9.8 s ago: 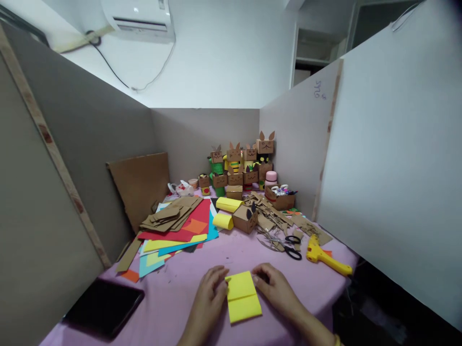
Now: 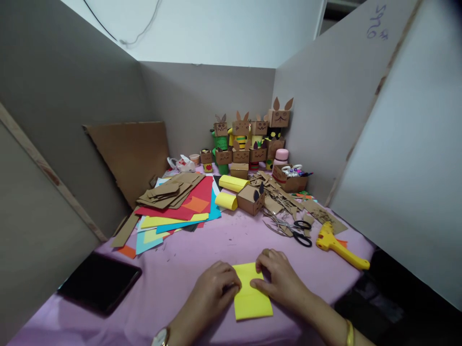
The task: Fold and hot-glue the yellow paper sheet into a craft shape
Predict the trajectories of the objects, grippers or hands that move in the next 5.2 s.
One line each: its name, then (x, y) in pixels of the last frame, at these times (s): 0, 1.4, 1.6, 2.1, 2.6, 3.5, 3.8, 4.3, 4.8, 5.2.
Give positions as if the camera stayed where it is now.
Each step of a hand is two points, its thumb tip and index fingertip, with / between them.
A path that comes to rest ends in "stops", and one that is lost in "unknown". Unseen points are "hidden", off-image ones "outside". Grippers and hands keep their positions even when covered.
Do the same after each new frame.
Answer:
folded yellow paper sheet: (251, 291) (251, 291) (251, 291) (250, 290) (252, 290) (240, 288) (235, 271) (251, 269) (249, 276) (245, 275)
left hand: (238, 286)/(243, 292) (237, 291)/(243, 285) (233, 292)/(243, 286) (231, 274)/(238, 266) (239, 271)/(237, 270) (236, 292)/(230, 267) (231, 273)/(227, 255) (224, 273)/(223, 263) (237, 280)/(237, 289) (232, 277)/(232, 288)
right hand: (254, 283)/(258, 275) (255, 290)/(257, 274) (260, 290)/(258, 273) (263, 277)/(257, 266) (258, 272)/(255, 273) (283, 273)/(271, 278) (271, 259)/(271, 281) (264, 260)/(258, 264) (263, 261)/(254, 262) (267, 269)/(264, 274)

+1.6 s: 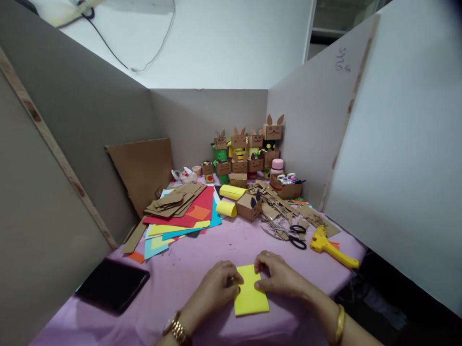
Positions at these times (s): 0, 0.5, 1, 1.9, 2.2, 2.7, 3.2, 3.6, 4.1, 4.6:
folded yellow paper sheet: (250, 290) (249, 289) (249, 286) (238, 283) (234, 270) (249, 268) (247, 273) stops
left hand: (234, 291)/(243, 286) (232, 274)/(238, 267) (238, 270)/(237, 269) (235, 286)/(230, 265) (231, 272)/(227, 257) (224, 270)/(224, 264) (236, 276)/(237, 286) stops
right hand: (259, 289)/(256, 274) (261, 277)/(256, 267) (255, 270)/(253, 272) (274, 267)/(267, 275) (266, 257)/(268, 279) (260, 258)/(255, 264) (259, 259)/(252, 261) (262, 266)/(260, 272) (256, 269)/(255, 281) (257, 268)/(259, 279)

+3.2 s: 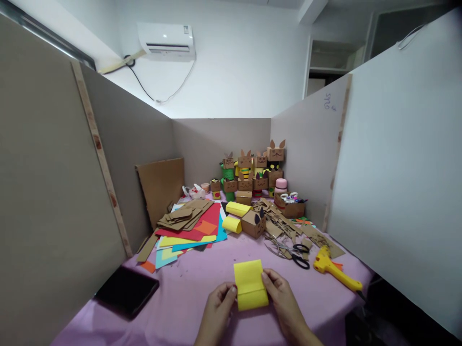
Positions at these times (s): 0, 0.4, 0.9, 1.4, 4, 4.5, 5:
folded yellow paper sheet: (250, 284) (247, 283) (246, 283) (248, 284) (242, 277) (243, 281) (244, 284)
small brown cardboard scrap: hidden hidden hidden hidden hidden (277, 278) (258, 275)
left hand: (240, 285)/(241, 297) (236, 282)/(237, 296) (236, 283)/(237, 297) (238, 285)/(239, 295) (235, 271)/(236, 267) (236, 277)/(238, 271) (241, 279)/(240, 271)
right hand: (262, 271)/(255, 275) (265, 277)/(263, 285) (259, 280)/(259, 293) (260, 280)/(262, 293) (286, 249)/(284, 256) (276, 278)/(275, 286) (262, 279)/(261, 286)

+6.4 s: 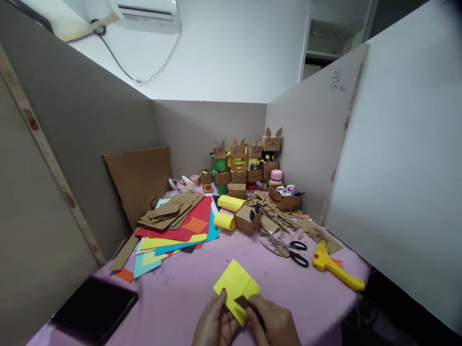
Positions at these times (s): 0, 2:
right hand: (248, 312)/(242, 311) (276, 261)/(278, 287)

